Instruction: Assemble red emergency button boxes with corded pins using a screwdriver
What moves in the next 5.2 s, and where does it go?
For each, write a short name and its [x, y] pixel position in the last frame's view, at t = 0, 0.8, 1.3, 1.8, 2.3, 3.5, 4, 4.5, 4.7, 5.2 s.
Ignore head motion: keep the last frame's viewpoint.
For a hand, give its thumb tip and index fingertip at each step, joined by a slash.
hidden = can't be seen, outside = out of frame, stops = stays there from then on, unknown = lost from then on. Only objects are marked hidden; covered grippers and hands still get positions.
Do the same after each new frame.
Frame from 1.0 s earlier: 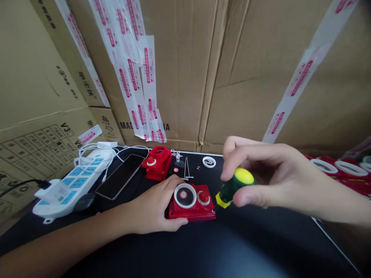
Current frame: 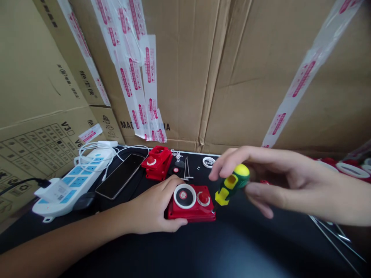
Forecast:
green and yellow screwdriver: [230, 187] [238, 192] [231, 185] [236, 192] [234, 188] [242, 167] [262, 208] [244, 195] [218, 159] [219, 165]
right hand: [242, 202]/[222, 180] [233, 212]/[220, 190] [237, 202]/[217, 177] [237, 207]/[221, 186] [241, 200]/[223, 187] [241, 174]/[223, 155] [258, 217]/[245, 200] [231, 194]/[234, 195] [208, 166]/[209, 162] [202, 166]/[206, 169]

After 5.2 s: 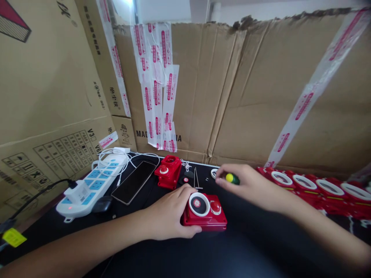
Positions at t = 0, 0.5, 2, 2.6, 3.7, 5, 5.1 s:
green and yellow screwdriver: [232, 178] [235, 224] [270, 213] [216, 224] [229, 229] [194, 171] [197, 170]
red button box cover: [207, 208] [214, 213] [255, 217] [252, 222] stops
red button box base: [206, 227] [207, 229] [210, 221] [198, 225] [204, 234] [213, 232] [214, 233]
white plastic ring: [199, 205] [200, 206] [248, 210] stops
translucent grey disc: hidden hidden [202, 208] hidden hidden [188, 174] [188, 174]
left hand: [198, 233]/[201, 198] [199, 236]/[201, 193] [196, 234]/[198, 202] [200, 229]/[200, 203] [199, 232]/[202, 211] [202, 251]/[201, 214] [202, 250]/[202, 214]
right hand: [216, 178]/[218, 181] [218, 231]/[211, 199] [275, 229]/[261, 209] [203, 227]/[198, 208] [211, 221]/[199, 214] [188, 175]/[187, 168] [190, 175]/[189, 167]

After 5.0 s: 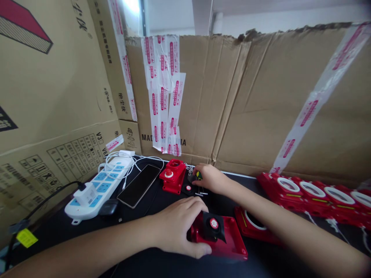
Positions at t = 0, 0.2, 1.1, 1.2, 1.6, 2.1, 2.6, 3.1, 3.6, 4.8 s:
green and yellow screwdriver: [198, 175] [201, 175] [208, 178] [216, 183] [223, 221] [232, 201] [190, 178] [192, 181] [262, 203] [283, 237]
red button box cover: [255, 226] [255, 226] [255, 226] [255, 226] [255, 226] [255, 226] [255, 226] [255, 226] [255, 226] [275, 233]
red button box base: [220, 239] [221, 240] [221, 240] [221, 240] [220, 244] [220, 241] [220, 243] [220, 243] [219, 239] [215, 222]
white plastic ring: [255, 221] [255, 221] [255, 221] [255, 221] [255, 221] [255, 221] [255, 221] [255, 221] [255, 221] [261, 225]
black insert with red round label: [213, 226] [213, 226] [213, 226] [213, 226] [215, 227] [214, 206] [201, 198] [193, 192] [187, 189] [187, 189]
left hand: [210, 259]/[208, 220] [210, 258]/[208, 220] [208, 255]/[207, 220] [209, 254]/[208, 219] [209, 254]/[206, 218] [210, 255]/[208, 221] [210, 261]/[207, 226] [209, 260]/[208, 227] [210, 262]/[207, 227] [196, 235]/[206, 209]
right hand: [192, 180]/[191, 172] [194, 179]/[193, 172] [200, 182]/[198, 178] [204, 190]/[204, 189] [217, 250]/[210, 221] [218, 207]/[217, 204] [187, 186]/[188, 179] [187, 186]/[187, 179] [244, 200]/[245, 200] [265, 239]/[255, 221]

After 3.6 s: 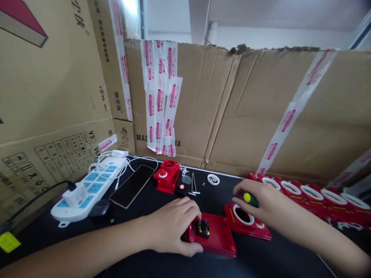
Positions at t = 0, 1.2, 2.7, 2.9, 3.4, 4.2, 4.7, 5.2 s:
green and yellow screwdriver: [250, 199] [267, 231] [247, 234] [271, 248] [248, 265] [244, 211] [260, 224] [260, 224]
red button box cover: [248, 222] [261, 224] [238, 225] [257, 237] [239, 249] [230, 253] [236, 255] [236, 260]
red button box base: [211, 235] [207, 219] [194, 219] [201, 218] [211, 211] stops
white plastic ring: [243, 215] [249, 221] [221, 217] [239, 232] [216, 247] [212, 251] [217, 253] [218, 261]
left hand: [202, 256]/[200, 223] [189, 232]/[200, 207] [202, 250]/[203, 201] [199, 237]/[201, 200] [195, 237]/[202, 227] outside/[201, 238] outside/[211, 243] outside/[209, 248]
right hand: [234, 197]/[235, 197] [252, 233]/[243, 217] [231, 231]/[218, 206] [243, 249]/[228, 217] [234, 266]/[225, 232] [243, 216]/[234, 205] [236, 268]/[216, 246] [238, 276]/[220, 257]

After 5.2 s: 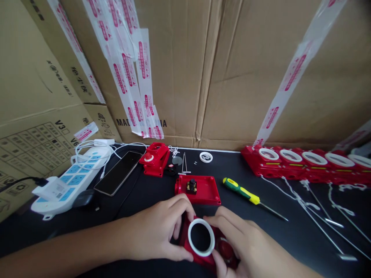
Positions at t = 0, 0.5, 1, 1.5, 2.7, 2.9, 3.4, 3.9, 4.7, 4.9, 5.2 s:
red button box cover: [209, 242] [208, 244] [208, 243] [207, 243] [215, 263] [214, 256] [208, 239] [208, 239] [206, 236] stops
white plastic ring: [201, 237] [201, 237] [200, 234] [200, 233] [207, 252] [205, 243] [199, 230] [198, 229] [197, 227] [197, 226] [194, 225]
left hand: [194, 267]/[192, 225] [192, 266]/[192, 227] [193, 263]/[194, 219] [192, 262]/[197, 221] [196, 269]/[193, 236] [188, 260]/[206, 223] [193, 266]/[200, 222] [194, 268]/[195, 221] [195, 268]/[193, 218] [195, 266]/[193, 219] [193, 264]/[191, 219]
right hand: [221, 249]/[204, 233] [220, 247]/[202, 231] [220, 242]/[204, 234] [217, 240]/[203, 233] [210, 228]/[204, 238] [212, 217]/[206, 226] [210, 251]/[203, 218] [217, 226]/[206, 210] [222, 238]/[201, 210] [222, 234]/[201, 209] [220, 234]/[200, 209]

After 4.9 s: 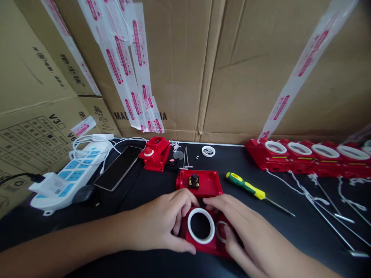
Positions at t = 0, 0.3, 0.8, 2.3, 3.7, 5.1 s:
red button box cover: [209, 232] [209, 230] [211, 234] [207, 229] [193, 186] [171, 212]
red button box base: [199, 183] [199, 183] [199, 183] [199, 183] [196, 203] [172, 222]
white plastic ring: [201, 225] [196, 222] [196, 230] [194, 153] [196, 150] [196, 150]
left hand: [197, 262]/[195, 215] [195, 260]/[193, 215] [190, 251]/[187, 216] [196, 259]/[185, 221] [175, 204]/[178, 163] [149, 216]/[184, 171]
right hand: [226, 231]/[204, 205] [224, 230]/[202, 205] [203, 248]/[195, 217] [196, 157]/[191, 147] [205, 207]/[194, 169] [194, 237]/[179, 212]

